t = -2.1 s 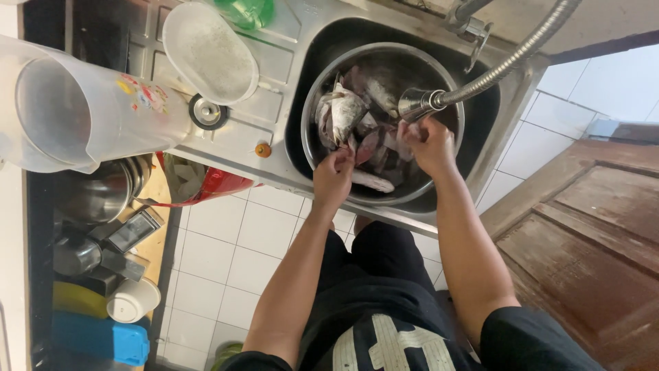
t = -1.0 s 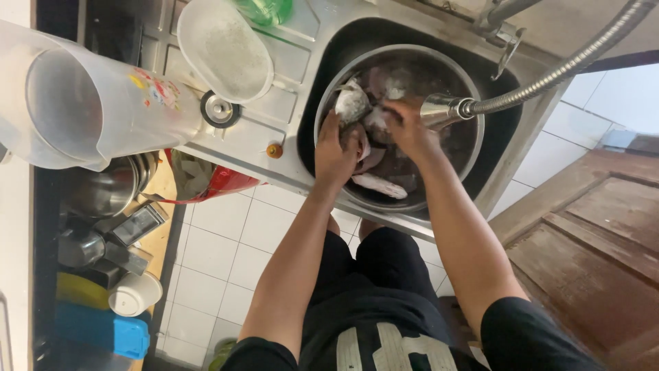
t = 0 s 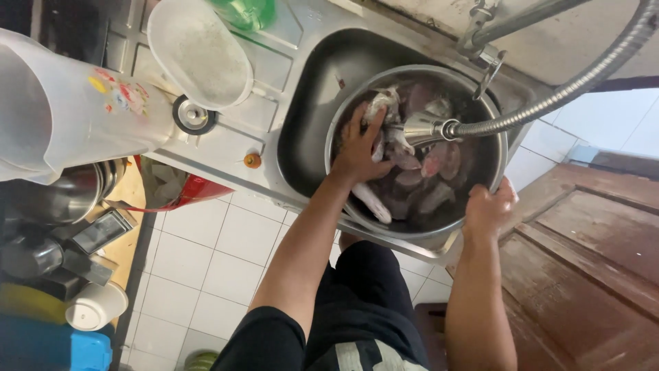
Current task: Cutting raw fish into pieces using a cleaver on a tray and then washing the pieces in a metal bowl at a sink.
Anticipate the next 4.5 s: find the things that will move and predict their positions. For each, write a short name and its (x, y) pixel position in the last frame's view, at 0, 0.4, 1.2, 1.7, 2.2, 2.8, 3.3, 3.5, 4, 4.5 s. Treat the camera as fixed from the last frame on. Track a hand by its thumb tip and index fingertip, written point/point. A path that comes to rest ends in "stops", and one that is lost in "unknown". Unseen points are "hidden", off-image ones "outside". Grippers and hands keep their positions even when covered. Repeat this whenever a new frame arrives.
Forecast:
large metal bowl: (415, 150) (400, 140) (396, 135) (396, 135) (396, 135) (396, 135) (396, 135) (396, 135) (394, 136) (422, 159)
pile of raw fish pieces: (402, 153) (390, 139) (381, 133) (384, 133) (386, 133) (385, 144) (385, 138) (387, 134) (387, 142) (412, 167)
left hand: (393, 163)/(381, 105) (382, 147)/(370, 89) (361, 97)/(361, 104) (373, 120)/(374, 133) (367, 140)/(345, 130) (366, 124)/(355, 139) (365, 123)/(359, 138) (367, 131)/(344, 131) (420, 150)/(391, 103) (427, 165)/(407, 132)
right hand: (474, 191)/(478, 180) (450, 190)/(455, 184) (400, 116)/(421, 87) (405, 144)/(407, 121) (398, 166)/(413, 153) (432, 124)/(426, 143) (419, 122)/(404, 141) (428, 127)/(416, 140) (455, 168)/(463, 168) (472, 212)/(473, 197)

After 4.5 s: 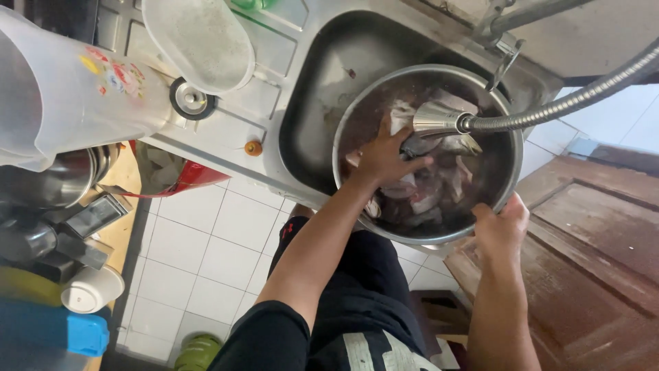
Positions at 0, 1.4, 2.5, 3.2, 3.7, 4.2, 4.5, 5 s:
large metal bowl: (427, 154) (434, 161) (451, 173) (456, 179) (460, 192) (458, 196) (452, 196) (449, 195)
pile of raw fish pieces: (417, 162) (428, 173) (446, 187) (451, 192) (455, 201) stops
small pale fish slice: (456, 102) (467, 107) (505, 141) (518, 141) stops
left hand: (432, 160)/(413, 125) (415, 149)/(422, 128) (436, 162)/(443, 144) (437, 164)/(457, 142) (444, 167)/(467, 150) (440, 172)/(468, 155) stops
right hand: (476, 208)/(477, 194) (483, 226)/(483, 216) (491, 238)/(498, 234) (489, 243)/(500, 251) (488, 254)/(498, 274) (483, 253)/(491, 273) (477, 250)/(484, 270) (472, 247)/(479, 267)

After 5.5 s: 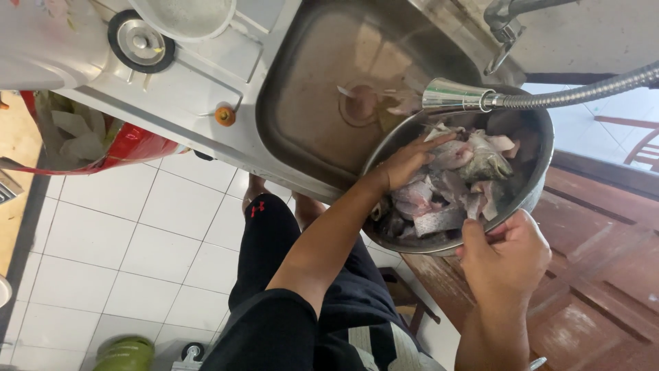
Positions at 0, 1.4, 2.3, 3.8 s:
large metal bowl: (458, 170) (463, 211) (463, 210) (365, 230)
pile of raw fish pieces: (448, 182) (440, 199) (444, 202) (347, 231)
small pale fish slice: (406, 103) (366, 67) (386, 128) hidden
left hand: (432, 155)/(455, 135) (370, 73)/(359, 50) (375, 144)/(365, 143) (196, 341)/(200, 352)
right hand: (476, 221)/(483, 239) (481, 269)/(489, 264) (480, 271)/(488, 273) (441, 193)/(434, 193)

